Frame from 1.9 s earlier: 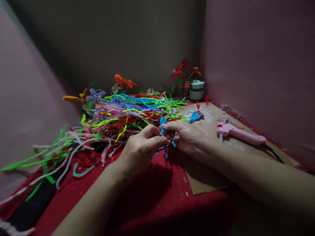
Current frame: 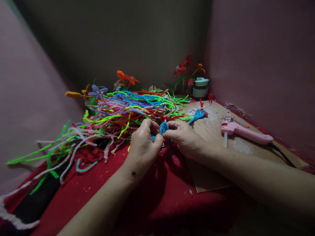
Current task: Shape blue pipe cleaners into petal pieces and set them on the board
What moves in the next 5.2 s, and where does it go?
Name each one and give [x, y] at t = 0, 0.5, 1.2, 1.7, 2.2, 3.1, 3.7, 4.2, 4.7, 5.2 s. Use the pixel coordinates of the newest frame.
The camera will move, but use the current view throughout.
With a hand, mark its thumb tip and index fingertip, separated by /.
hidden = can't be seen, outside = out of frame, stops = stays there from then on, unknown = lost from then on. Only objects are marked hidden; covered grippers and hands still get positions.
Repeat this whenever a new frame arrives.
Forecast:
blue pipe cleaner petal: [163, 130] [166, 123] [164, 127] [166, 127] [166, 124] [167, 123] [165, 125] [161, 122] [158, 118] [159, 119]
left hand: [159, 136]/[160, 132] [162, 130]/[163, 129] [159, 135]/[160, 138] [161, 142]/[168, 139] [164, 131]/[159, 129] [165, 138]/[164, 130] [169, 142]/[167, 142] [161, 128]/[161, 135] [160, 127]/[159, 130] [160, 131]/[160, 135]
right hand: [163, 137]/[165, 134] [165, 126]/[168, 127] [164, 132]/[169, 134] [164, 135]/[169, 134] [163, 129]/[166, 129] [164, 128]/[168, 127] [163, 125]/[169, 127] [162, 130]/[164, 133] [165, 120]/[168, 125] [168, 120]/[169, 123]

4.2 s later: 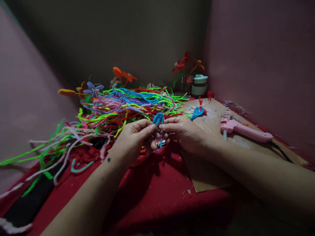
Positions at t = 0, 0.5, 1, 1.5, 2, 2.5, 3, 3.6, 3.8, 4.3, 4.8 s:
blue pipe cleaner petal: [158, 121] [155, 116] [156, 118] [155, 119] [156, 120] [156, 120] [157, 120] [161, 122] [161, 123] [159, 128] [161, 128]
left hand: [159, 126]/[159, 134] [157, 126]/[156, 129] [157, 130]/[158, 134] [156, 132]/[157, 137] [155, 134]/[157, 139] [155, 132]/[157, 138] [158, 130]/[158, 134] [159, 126]/[159, 129] [156, 130]/[156, 134] [151, 134]/[152, 137] [150, 126]/[148, 120]
right hand: [160, 129]/[162, 131] [162, 118]/[165, 124] [165, 118]/[167, 121] [165, 122]/[164, 124] [165, 123]/[164, 125] [160, 128]/[159, 131] [161, 118]/[163, 123] [159, 120]/[163, 128] [159, 121]/[162, 128] [157, 127]/[159, 134] [158, 125]/[161, 132]

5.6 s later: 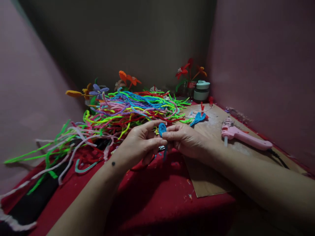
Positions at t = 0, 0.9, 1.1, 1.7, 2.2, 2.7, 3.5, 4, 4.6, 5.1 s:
blue pipe cleaner petal: [162, 131] [158, 141] [157, 143] [157, 137] [157, 140] [159, 134] [159, 129] [157, 138] [159, 127] [165, 127]
left hand: [168, 142]/[166, 125] [162, 132]/[159, 137] [161, 134]/[159, 139] [159, 128]/[155, 136] [157, 135]/[156, 142] [159, 129]/[157, 134] [161, 132]/[160, 138] [156, 129]/[157, 134] [162, 131]/[159, 132] [152, 134]/[154, 137]
right hand: [162, 137]/[165, 141] [158, 143]/[164, 149] [159, 145]/[165, 150] [156, 140]/[161, 147] [158, 142]/[164, 148] [159, 137]/[165, 144] [156, 136]/[163, 143] [155, 142]/[161, 149] [157, 132]/[164, 140] [160, 130]/[165, 132]

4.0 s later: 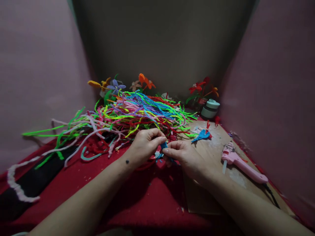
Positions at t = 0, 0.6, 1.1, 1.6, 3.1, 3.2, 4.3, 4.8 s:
blue pipe cleaner petal: [164, 147] [168, 137] [173, 138] [177, 135] [168, 138] stops
left hand: [165, 139]/[165, 143] [170, 142]/[166, 141] [159, 141]/[160, 144] [179, 148]/[175, 150] [170, 142]/[169, 145] [170, 142]/[166, 146] [172, 145]/[168, 148] [173, 145]/[169, 147]
right hand: [162, 151]/[166, 159] [167, 142]/[170, 150] [168, 140]/[172, 143] [173, 139]/[174, 141] [171, 145]/[170, 148] [172, 145]/[170, 148] [171, 148]/[171, 148] [170, 149]/[168, 150]

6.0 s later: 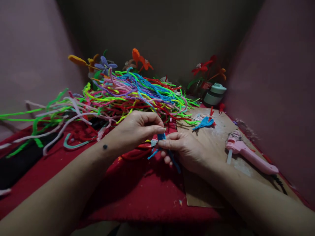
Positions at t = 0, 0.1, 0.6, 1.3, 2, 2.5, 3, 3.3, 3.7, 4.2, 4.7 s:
blue pipe cleaner petal: [161, 138] [162, 138] [160, 140] [163, 141] [176, 124] [178, 122] [178, 121] [175, 123] [172, 124] [171, 128] [169, 128]
left hand: [166, 129]/[162, 134] [165, 129]/[162, 134] [165, 129]/[160, 135] [166, 130]/[162, 135] [159, 127]/[160, 128] [178, 140]/[171, 143] [170, 127]/[165, 127] [172, 129]/[167, 130] [172, 132]/[168, 130] [169, 132]/[164, 136] [168, 131]/[163, 134]
right hand: [158, 143]/[159, 149] [157, 144]/[159, 150] [159, 142]/[160, 150] [159, 144]/[161, 149] [172, 125]/[179, 134] [174, 126]/[174, 129] [176, 124]/[180, 130] [173, 128]/[176, 133] [173, 125]/[173, 133] [174, 125]/[172, 132] [175, 122]/[174, 128]

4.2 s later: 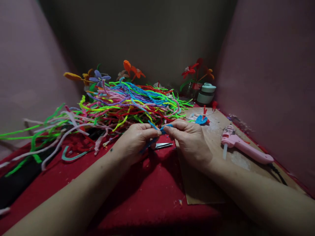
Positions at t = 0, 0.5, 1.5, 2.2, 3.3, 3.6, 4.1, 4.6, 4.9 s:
blue pipe cleaner petal: [163, 130] [162, 130] [163, 130] [163, 129] [165, 126] [166, 129] [160, 132] [159, 137] [158, 137]
left hand: [162, 133]/[157, 138] [161, 132]/[157, 136] [163, 129]/[158, 134] [160, 132]/[156, 137] [159, 127]/[156, 132] [161, 128]/[160, 126] [161, 132]/[161, 131] [160, 129]/[158, 132] [159, 129]/[158, 131]
right hand: [165, 126]/[165, 133] [166, 124]/[166, 129] [167, 123]/[173, 131] [168, 120]/[169, 125] [163, 129]/[163, 131] [161, 132]/[164, 135] [156, 138]/[160, 145] [155, 140]/[162, 150] [155, 140]/[159, 148]

